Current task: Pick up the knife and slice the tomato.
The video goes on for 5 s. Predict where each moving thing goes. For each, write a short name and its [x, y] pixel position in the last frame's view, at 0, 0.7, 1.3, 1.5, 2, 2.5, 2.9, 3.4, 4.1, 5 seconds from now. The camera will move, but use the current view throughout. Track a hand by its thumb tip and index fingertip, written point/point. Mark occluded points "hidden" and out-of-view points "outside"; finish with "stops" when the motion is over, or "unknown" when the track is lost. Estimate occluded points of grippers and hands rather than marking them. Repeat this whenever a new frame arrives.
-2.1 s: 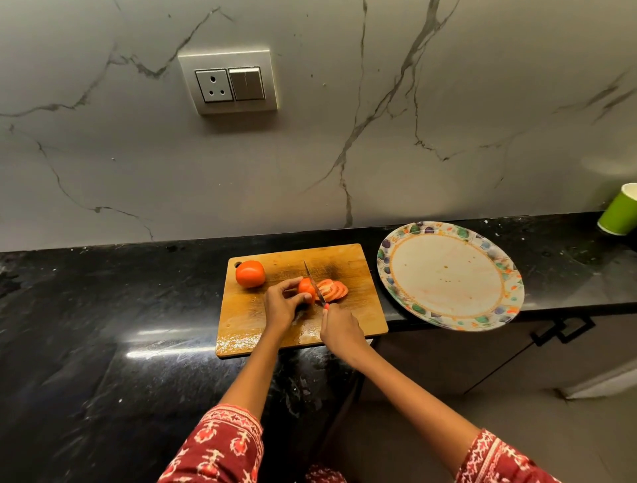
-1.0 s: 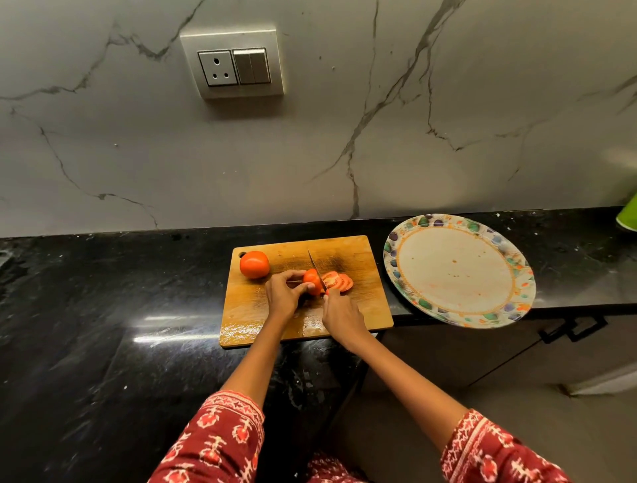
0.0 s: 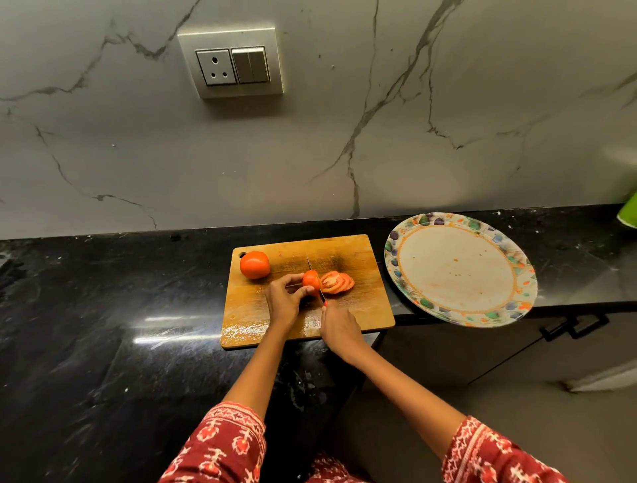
small knife with red handle: [320, 290] [325, 301] [328, 307] [334, 305] [353, 279] [332, 275] [324, 284] [326, 283] [326, 280] [320, 278]
left hand: [313, 288]/[307, 277] [312, 286]/[307, 278] [317, 288]/[302, 270] [310, 293]/[294, 272] [311, 293]/[293, 267] [320, 292]/[309, 269] [315, 288]/[307, 269] [318, 287]/[310, 271] stops
right hand: [326, 305]/[327, 309] [332, 313]/[332, 310] [340, 320]/[340, 319] [341, 316]/[344, 319] [361, 291]/[364, 297] [339, 291]/[342, 298] [332, 299]/[335, 303] [334, 297]/[337, 302] [332, 293]/[335, 297] [326, 293]/[329, 293]

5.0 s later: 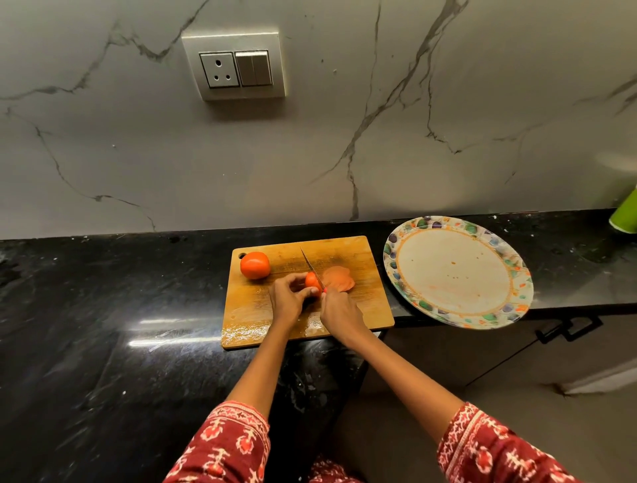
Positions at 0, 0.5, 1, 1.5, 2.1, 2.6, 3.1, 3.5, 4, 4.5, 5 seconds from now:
small knife with red handle: [317, 279] [319, 279] [319, 282] [319, 283] [317, 284] [321, 296] [321, 293] [329, 311] [338, 285] [342, 274] [344, 267]
partly sliced tomato: [313, 284] [313, 282] [312, 281] [314, 281] [312, 281] [312, 281] [313, 278] [307, 274] [307, 281] [306, 286] [300, 292]
left hand: [316, 289]/[308, 276] [315, 285]/[308, 275] [314, 283]/[307, 275] [314, 283]/[308, 275] [312, 285]/[308, 278] [310, 284]/[303, 272] [318, 288]/[308, 268] [311, 277]/[304, 264] [314, 291]/[307, 268] [311, 304]/[304, 267] [313, 307]/[296, 274]
right hand: [324, 293]/[326, 294] [326, 298]/[329, 295] [325, 299]/[328, 296] [327, 297]/[330, 296] [324, 301]/[327, 301] [328, 308]/[328, 306] [327, 308]/[327, 307] [344, 329]/[343, 327] [344, 298]/[344, 309] [349, 290]/[348, 302] [350, 282]/[348, 299]

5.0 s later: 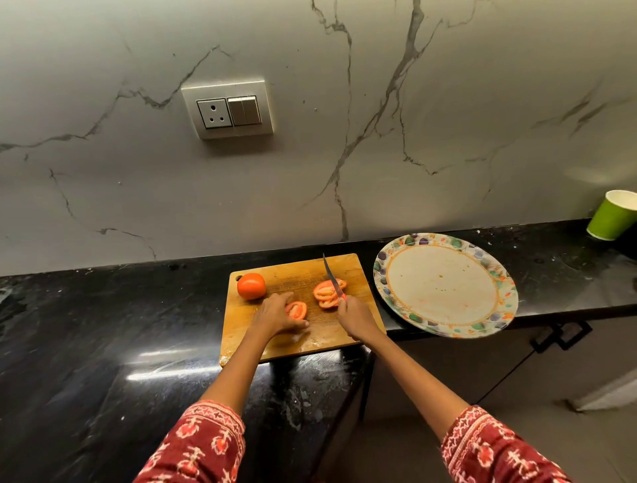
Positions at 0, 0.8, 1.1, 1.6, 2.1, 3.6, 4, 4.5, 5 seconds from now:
small knife with red handle: [335, 284] [325, 291] [319, 300] [316, 314] [315, 313] [314, 314] [312, 312] [328, 319] [315, 317]
left hand: [309, 325]/[292, 294] [309, 312]/[306, 295] [314, 308]/[307, 301] [308, 320]/[302, 298] [308, 315]/[301, 296] [308, 320]/[302, 301] [307, 317]/[302, 300] [305, 317]/[300, 300] [305, 321]/[297, 303]
right hand: [342, 298]/[341, 315] [333, 307]/[335, 323] [326, 313]/[327, 324] [323, 326]/[324, 335] [325, 331]/[326, 328] [322, 328]/[322, 327] [321, 331]/[321, 329] [337, 337]/[338, 336] [329, 337]/[327, 333]

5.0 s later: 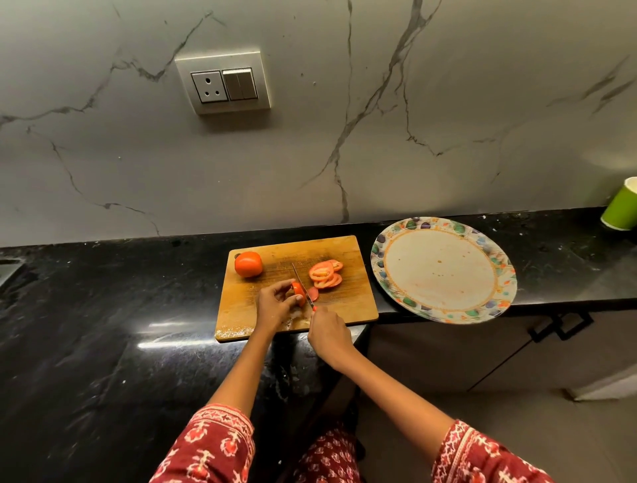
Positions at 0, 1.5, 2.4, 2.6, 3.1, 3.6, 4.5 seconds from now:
small knife with red handle: [307, 296] [304, 289] [308, 300] [313, 315] [307, 289] stops
right hand: [319, 316]/[318, 312] [314, 308]/[312, 299] [315, 315]/[316, 313] [323, 332]/[325, 328] [313, 304]/[317, 306] stops

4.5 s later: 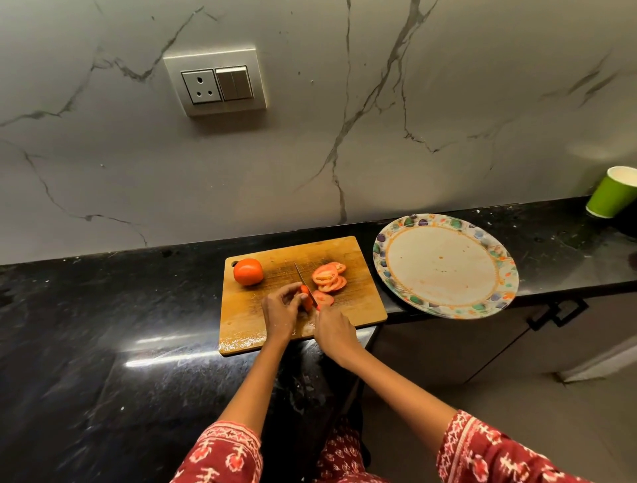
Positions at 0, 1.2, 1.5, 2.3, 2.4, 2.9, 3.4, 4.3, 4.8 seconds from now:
small knife with red handle: [311, 295] [310, 304] [317, 316] [316, 296] [317, 295] [315, 295] stops
right hand: [318, 311]/[322, 310] [321, 314]/[321, 313] [329, 330]/[330, 328] [323, 310]/[324, 319] [324, 310]/[325, 319] [321, 309]/[324, 317] [323, 310]/[326, 318] [319, 309]/[323, 306] [319, 309]/[324, 305]

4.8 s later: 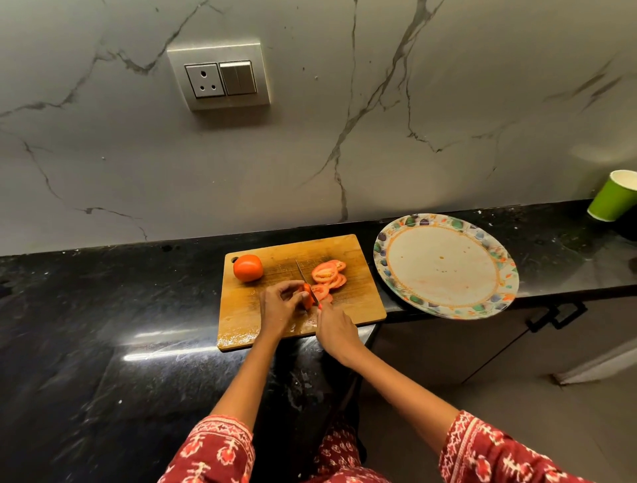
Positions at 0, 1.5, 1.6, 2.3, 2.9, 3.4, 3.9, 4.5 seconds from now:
right hand: [319, 308]/[324, 303] [319, 308]/[320, 317] [316, 309]/[318, 315] [319, 301]/[321, 306] [318, 305]/[320, 310] [318, 306]/[323, 305] [313, 304]/[317, 304] [313, 309]/[316, 313]

